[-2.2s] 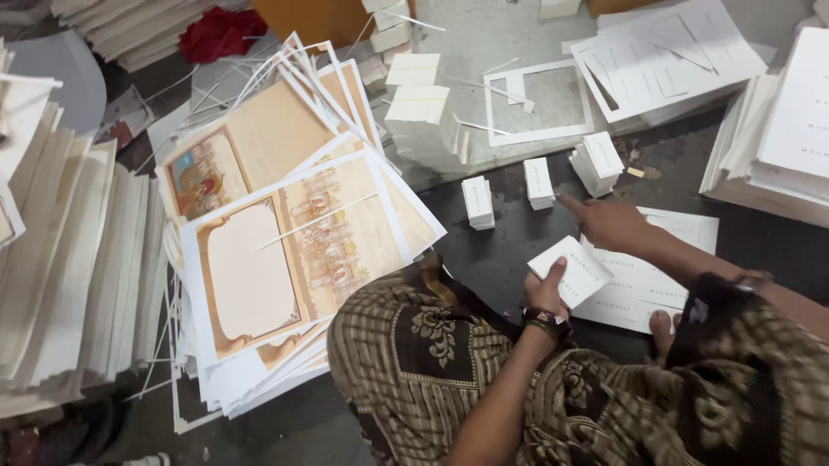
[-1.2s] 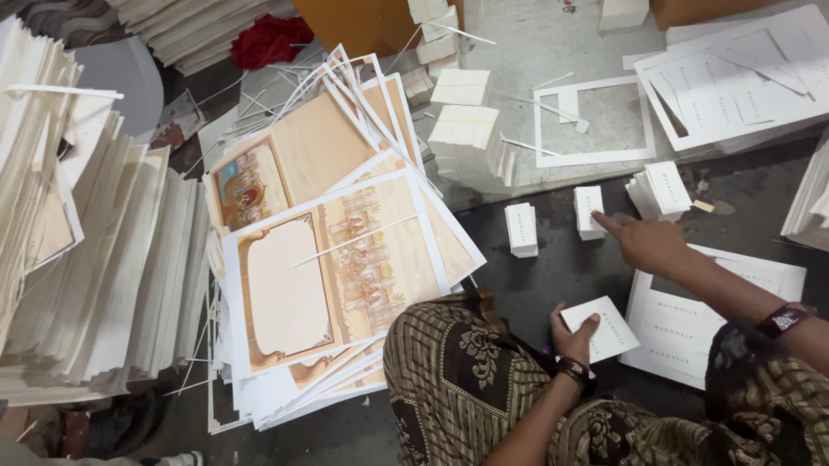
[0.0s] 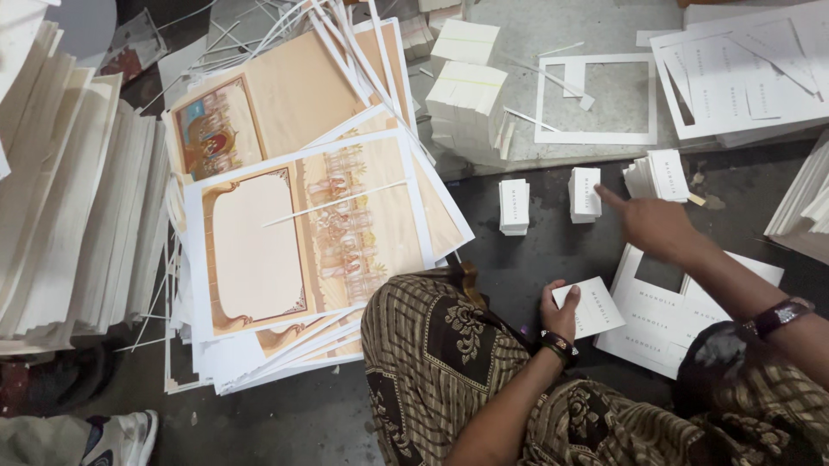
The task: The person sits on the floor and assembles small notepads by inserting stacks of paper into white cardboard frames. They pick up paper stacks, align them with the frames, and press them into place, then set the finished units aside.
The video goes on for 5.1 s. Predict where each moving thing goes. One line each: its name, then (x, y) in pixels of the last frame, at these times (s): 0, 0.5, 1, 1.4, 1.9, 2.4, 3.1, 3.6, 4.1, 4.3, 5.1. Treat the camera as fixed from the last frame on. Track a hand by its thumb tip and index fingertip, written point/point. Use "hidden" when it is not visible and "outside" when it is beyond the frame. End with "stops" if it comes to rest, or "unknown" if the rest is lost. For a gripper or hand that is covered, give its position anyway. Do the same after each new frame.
stack of white Magnolia cards: (589, 307) (581, 305) (648, 310) (656, 325) (669, 297) (694, 304) (685, 301) (679, 315) (612, 296) (625, 301) (634, 328)
left hand: (577, 287)/(565, 280) (564, 285)/(556, 278) (623, 319)/(629, 296) (622, 329)/(635, 307) (648, 301)/(638, 292) (657, 280)/(666, 305) (642, 268)/(657, 297) (634, 272)/(651, 302) (597, 259)/(613, 285) (609, 265)/(625, 293) (649, 293)/(657, 332)
right hand: (632, 224)/(598, 186) (618, 224)/(615, 184) (646, 323)/(644, 307) (647, 340)/(656, 312) (662, 306)/(669, 299) (722, 291)/(693, 307) (720, 283)/(691, 307) (716, 295)/(679, 309) (693, 325)/(681, 342) (698, 314)/(677, 305) (708, 336)/(694, 345)

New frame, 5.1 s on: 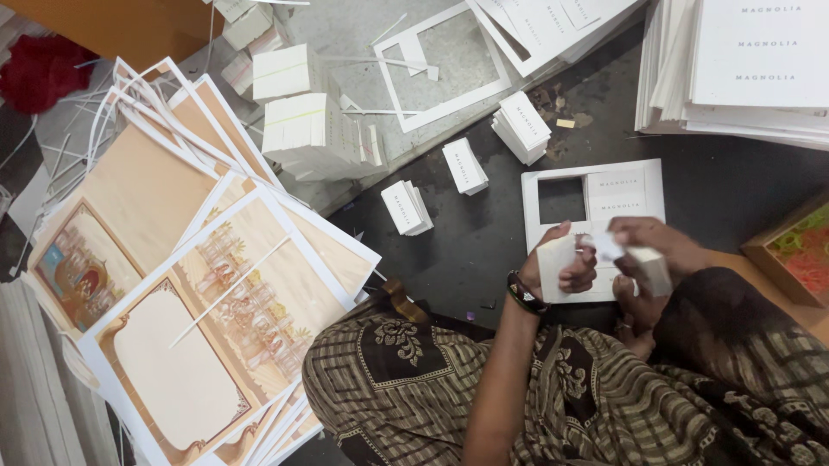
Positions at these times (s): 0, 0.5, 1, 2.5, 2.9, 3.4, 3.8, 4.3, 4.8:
stack of white Magnolia cards: (560, 265) (530, 244) (567, 248) (461, 248) stops
stack of white Magnolia cards: (617, 194) (617, 194) (617, 194) (617, 194) (623, 195) (636, 207) (623, 199) (585, 224) (577, 241)
left hand: (564, 222)/(582, 258) (501, 221)/(530, 224) (534, 230)/(544, 231) (592, 232)/(571, 211) (620, 203)/(614, 204) (610, 225)/(612, 211) (610, 202)/(599, 188) (575, 223)/(565, 219) (542, 213)/(561, 212)
right hand: (631, 234)/(625, 246) (614, 317)/(612, 279) (566, 238)/(562, 215) (594, 206)/(595, 183) (589, 180)/(613, 190) (585, 162)/(589, 166) (626, 205)/(623, 189) (602, 226)/(609, 216) (575, 245)/(576, 225)

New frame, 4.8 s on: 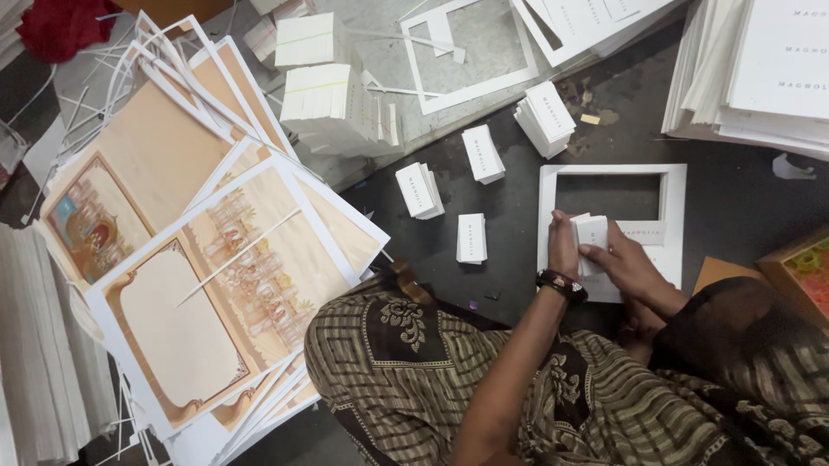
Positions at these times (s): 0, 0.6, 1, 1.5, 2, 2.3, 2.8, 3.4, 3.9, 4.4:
stack of white Magnolia cards: (591, 241) (596, 240) (495, 246) (472, 239) stops
long strip of stacked Magnolia cards: (635, 233) (635, 233) (635, 233) (635, 233) (635, 233) (617, 233) (633, 223) (631, 223) (616, 227) (617, 218)
left hand: (555, 210)/(575, 211) (585, 253)/(575, 216) (495, 245)/(481, 225) (470, 234)/(456, 223) (475, 249)/(467, 234) (558, 234)/(531, 217) (554, 215)/(538, 218) (548, 226)/(545, 230) (570, 255)/(550, 235) (563, 258)/(547, 237)
right hand: (587, 245)/(590, 226) (594, 261)/(592, 226) (544, 271)/(533, 239) (613, 247)/(611, 233) (591, 257)/(595, 225) (587, 254)/(589, 225) (583, 259)/(592, 237) (591, 261)/(596, 241) (594, 250)/(601, 230) (575, 235)/(593, 235)

